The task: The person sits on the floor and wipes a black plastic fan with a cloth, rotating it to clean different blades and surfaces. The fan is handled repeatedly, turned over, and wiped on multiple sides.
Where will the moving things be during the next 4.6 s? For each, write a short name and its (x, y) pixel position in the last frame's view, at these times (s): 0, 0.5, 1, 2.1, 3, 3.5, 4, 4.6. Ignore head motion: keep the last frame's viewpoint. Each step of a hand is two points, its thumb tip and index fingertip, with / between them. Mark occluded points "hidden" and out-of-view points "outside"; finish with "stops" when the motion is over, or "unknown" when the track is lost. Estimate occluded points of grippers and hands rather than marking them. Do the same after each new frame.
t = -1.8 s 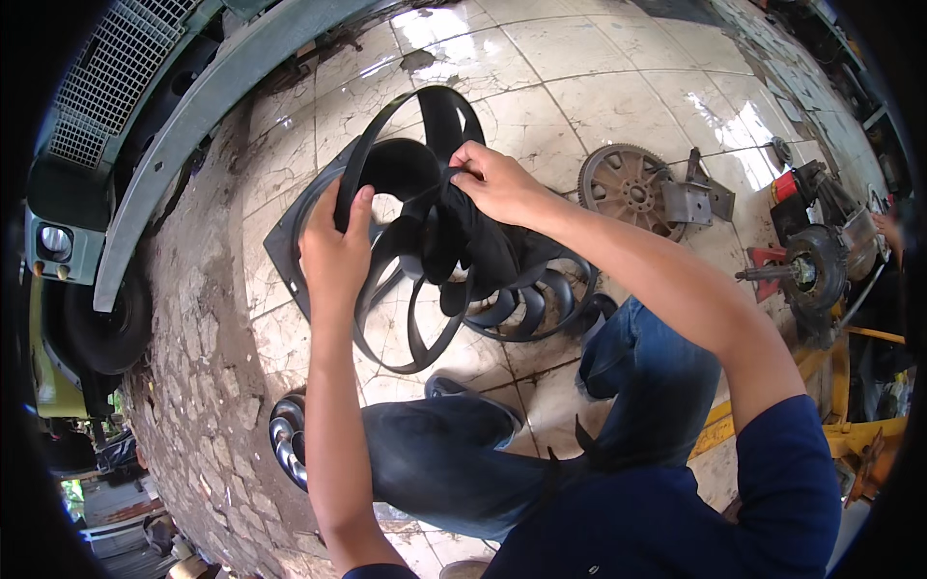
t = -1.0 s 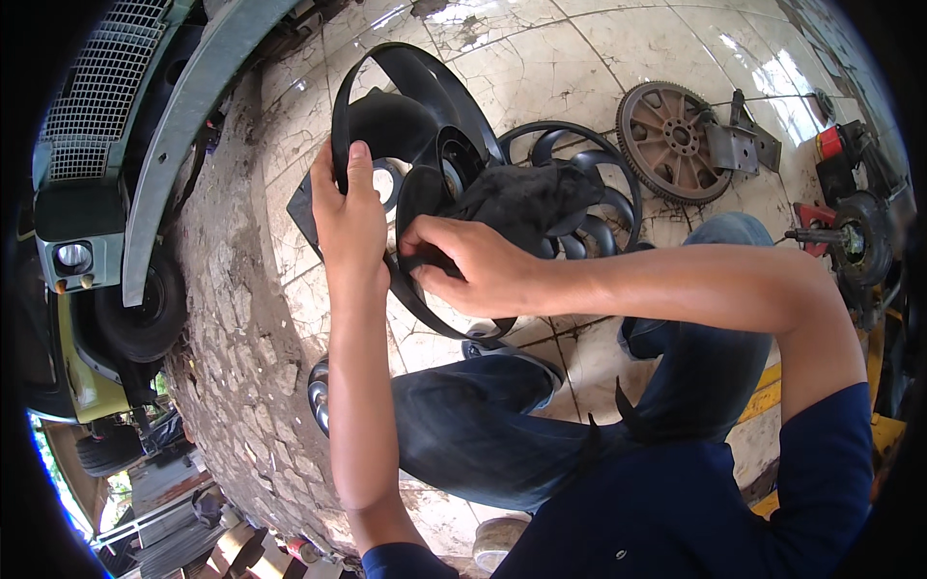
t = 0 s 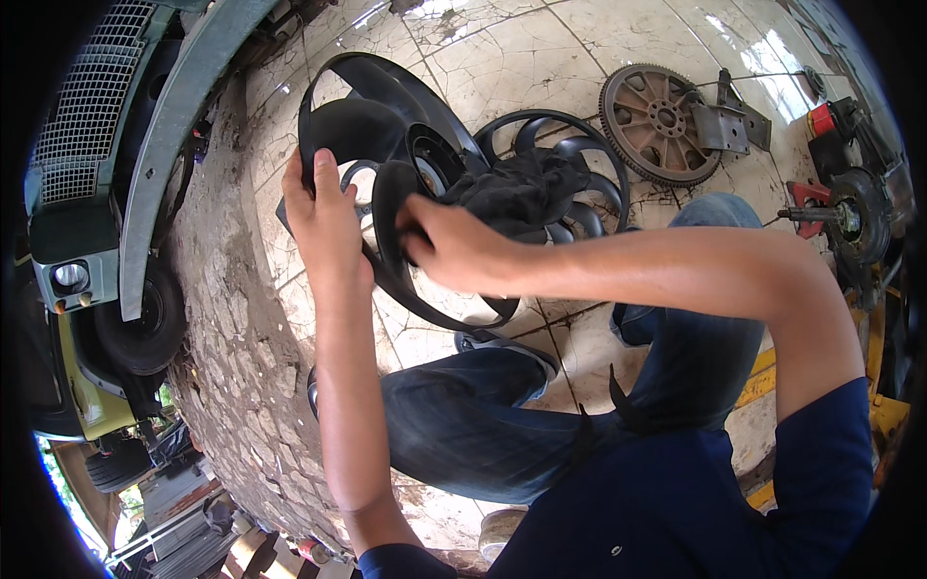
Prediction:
black plastic ring fan with rusty hub: (406, 181) (412, 175) (406, 174) (404, 159) (406, 174) (396, 184) (415, 135) (476, 134)
dark cloth: (519, 193) (539, 176) (534, 182) (506, 237) (514, 179) (488, 188) (527, 179) (570, 181)
left hand: (319, 153)/(306, 149) (334, 140)/(311, 145) (311, 165)/(299, 163) (340, 153)/(316, 142) (348, 149)/(321, 142) (335, 145)/(305, 140) (385, 150)/(346, 104) (445, 137)/(411, 82)
right hand: (405, 238)/(404, 222) (414, 175)/(415, 162) (383, 236)/(378, 221) (417, 161)/(414, 148) (461, 220)/(433, 200) (469, 245)/(445, 226) (501, 245)/(491, 240) (490, 251)/(470, 229)

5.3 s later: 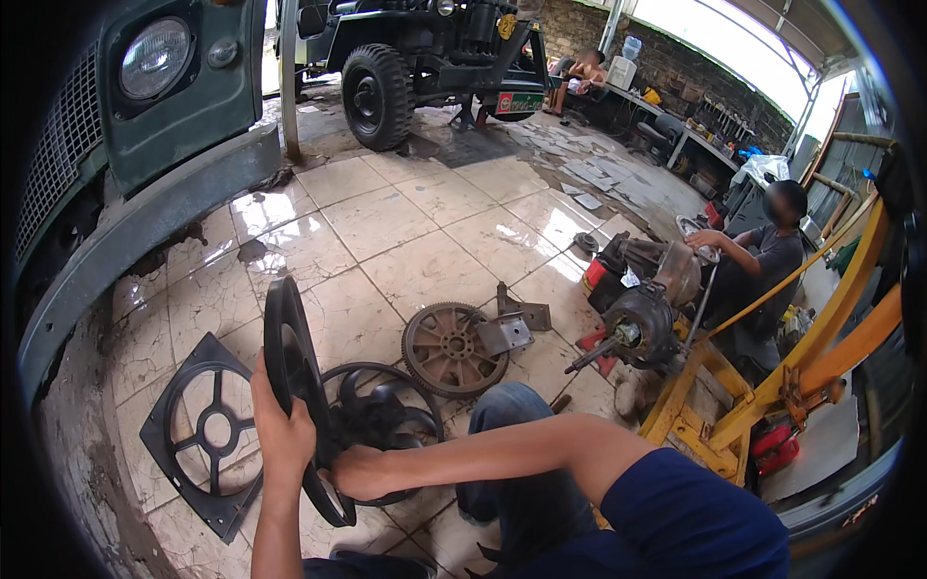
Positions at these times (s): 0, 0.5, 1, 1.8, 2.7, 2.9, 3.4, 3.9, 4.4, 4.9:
black plastic ring fan with rusty hub: (304, 394) (293, 391) (282, 403) (284, 410) (278, 402) (274, 405) (271, 387) (279, 402) (296, 419) (288, 414)
dark cloth: (365, 427) (356, 439) (357, 485) (343, 447) (365, 436) (360, 452) (369, 474) (359, 463) (361, 464) (372, 445)
left hand: (287, 401)/(266, 348) (270, 392)/(245, 346) (254, 391)/(223, 353) (264, 375)/(230, 347) (253, 397)/(223, 351) (254, 394)/(220, 353) (273, 386)/(234, 342) (266, 359)/(213, 343) (280, 339)/(218, 326) (307, 388)/(264, 362)
right hand: (336, 481)/(332, 472) (328, 473)/(326, 458) (328, 473)/(322, 462) (338, 481)/(332, 469) (320, 450)/(319, 445) (318, 450)/(317, 447) (334, 452)/(329, 450) (369, 449)/(364, 439) (360, 468)/(361, 430) (364, 460)/(368, 424)

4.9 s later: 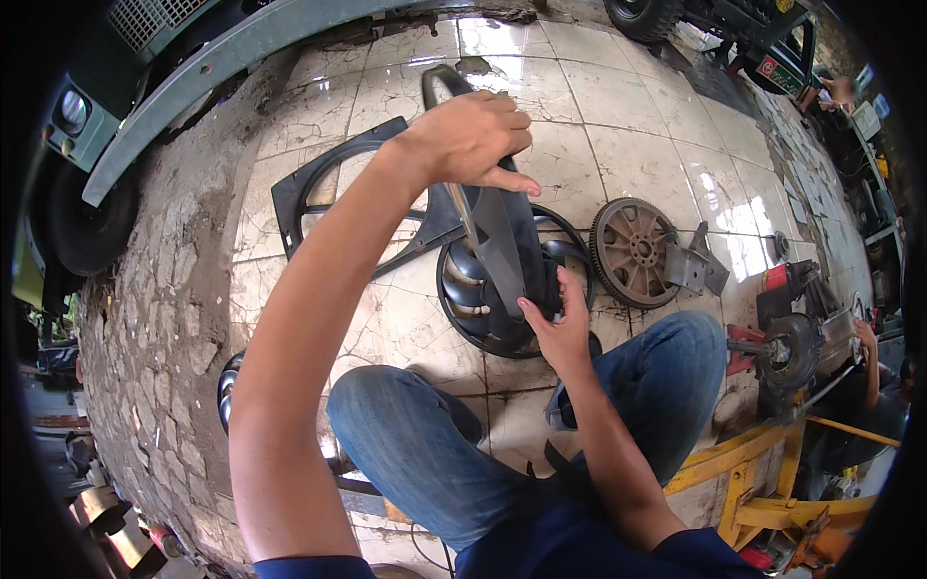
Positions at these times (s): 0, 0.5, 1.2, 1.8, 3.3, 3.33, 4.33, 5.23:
black plastic ring fan with rusty hub: (492, 210) (519, 206) (498, 219) (482, 219) (460, 226) (462, 224) (497, 214) (494, 214)
dark cloth: (542, 289) (623, 279) (579, 274) (532, 246) (549, 242) (552, 244) (556, 276) (520, 280)
left hand: (532, 194)/(494, 147) (519, 112)/(461, 110) (511, 156)/(474, 151) (492, 119)/(466, 125) (469, 118)/(453, 133) (471, 117)/(454, 132) (476, 109)/(462, 122) (517, 114)/(492, 124)
right hand: (523, 300)/(552, 267) (688, 280)/(701, 270) (600, 250)/(615, 234) (540, 149)/(546, 134) (466, 185)/(464, 174) (465, 201)/(463, 188) (479, 224)/(501, 210) (528, 295)/(530, 292)

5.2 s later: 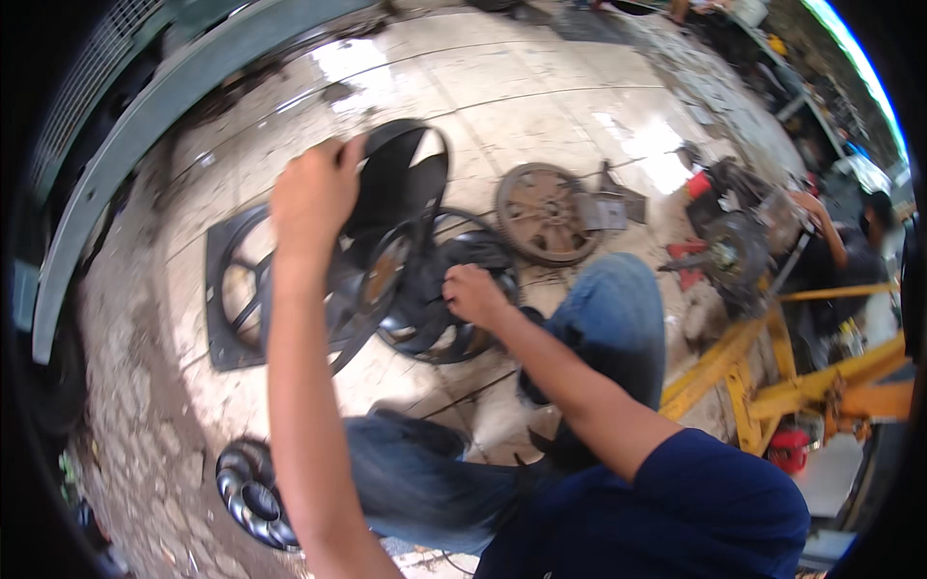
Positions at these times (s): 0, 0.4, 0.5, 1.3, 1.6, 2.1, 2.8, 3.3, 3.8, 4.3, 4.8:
black plastic ring fan with rusty hub: (380, 243) (369, 252) (377, 245) (363, 249) (357, 247) (368, 246) (374, 244) (364, 253) (359, 251) (349, 250) (352, 256)
dark cloth: (442, 287) (427, 284) (431, 231) (460, 241) (457, 249) (469, 253) (471, 261) (466, 257) (466, 265) (440, 261) (460, 264)
left hand: (365, 138)/(348, 155) (341, 146)/(329, 167) (355, 144)/(340, 164) (356, 144)/(337, 169) (348, 145)/(331, 170) (359, 149)/(340, 169) (365, 149)/(344, 172) (346, 146)/(327, 164) (341, 144)/(320, 163) (325, 144)/(302, 165) (328, 147)/(305, 165)
right hand: (455, 297)/(456, 293) (449, 239)/(443, 244) (437, 199)/(436, 186) (375, 183)/(373, 148) (373, 199)/(371, 161) (411, 151)/(439, 121) (423, 160)/(454, 139) (354, 192)/(366, 147) (374, 173)/(409, 136) (335, 244)/(335, 198) (343, 193)/(365, 154)

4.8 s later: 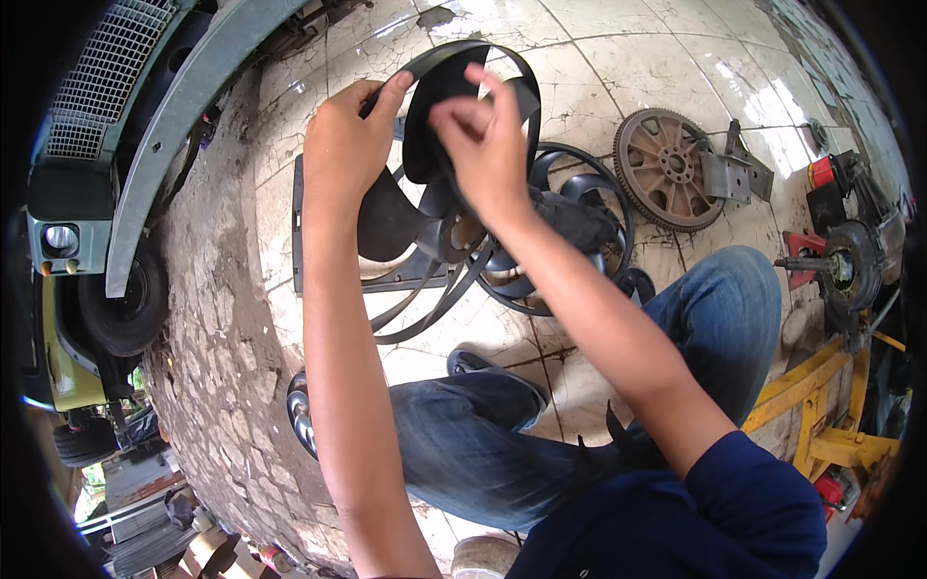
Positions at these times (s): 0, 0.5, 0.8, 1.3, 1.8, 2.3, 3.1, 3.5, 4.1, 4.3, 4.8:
black plastic ring fan with rusty hub: (437, 200) (447, 191) (444, 196) (444, 192) (421, 202) (414, 213) (405, 220) (411, 221) (412, 216) (415, 216) (420, 220)
dark cloth: (565, 221) (579, 219) (567, 202) (523, 199) (541, 218) (536, 229) (496, 199) (516, 217) (528, 229) (530, 231) (540, 230)
left hand: (406, 77)/(383, 96) (405, 76)/(383, 98) (398, 84)/(379, 105) (402, 92)/(384, 101) (345, 161)/(326, 158) (363, 126)/(376, 147) (346, 132)/(371, 153) (343, 124)/(376, 155) (354, 110)/(380, 153) (357, 115)/(382, 151) (346, 121)/(378, 151)
right hand: (429, 128)/(455, 83) (460, 90)/(491, 59) (459, 93)/(477, 64) (528, 164)/(542, 145) (543, 213)/(538, 219) (424, 216)/(417, 190) (417, 229)/(392, 197) (413, 211)/(384, 180) (422, 192)/(391, 167) (422, 170)/(401, 141) (422, 193)/(403, 168)

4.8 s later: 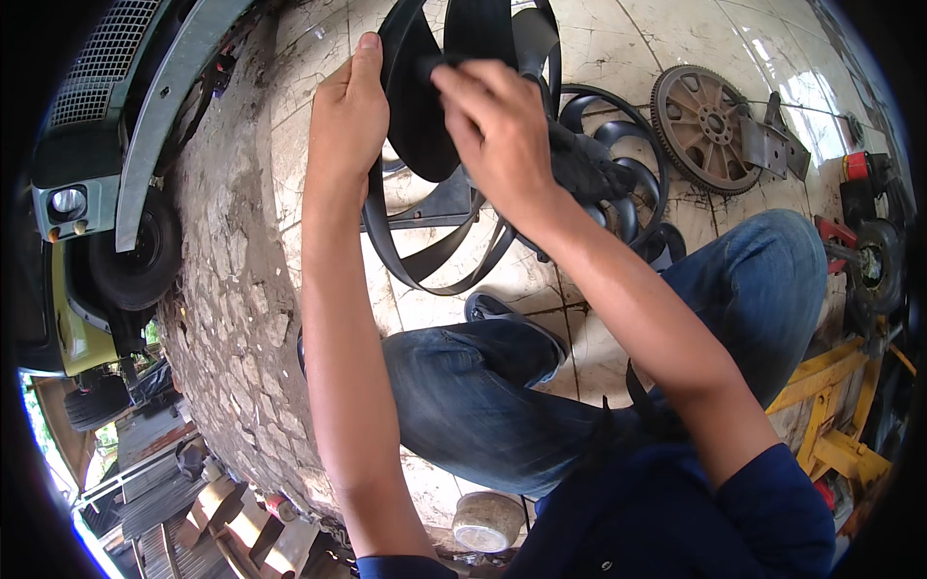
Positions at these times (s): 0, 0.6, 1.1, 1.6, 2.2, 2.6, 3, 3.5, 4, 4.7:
black plastic ring fan with rusty hub: (446, 142) (452, 126) (461, 127) (472, 113) (477, 114) (488, 106) (513, 91) (490, 92) (446, 136) (448, 112)
dark cloth: (579, 162) (575, 171) (568, 180) (569, 177) (581, 176) (584, 174) (563, 165) (594, 166) (567, 201) (571, 204)
left hand: (367, 33)/(401, 69) (370, 29)/(393, 88) (400, 17)/(415, 56) (392, 16)/(405, 54) (378, 20)/(406, 60) (397, 15)/(421, 65) (506, 24)/(473, 54) (440, 54)/(428, 73) (349, 68)/(327, 74) (393, 109)/(362, 92)
right hand: (449, 115)/(429, 85) (450, 153)/(442, 135) (457, 128)/(456, 115) (447, 146)/(446, 135) (488, 158)/(509, 107) (498, 152)/(521, 110) (572, 95)/(586, 76) (642, 103)/(657, 80) (561, 190)/(567, 166) (449, 247)/(454, 230)

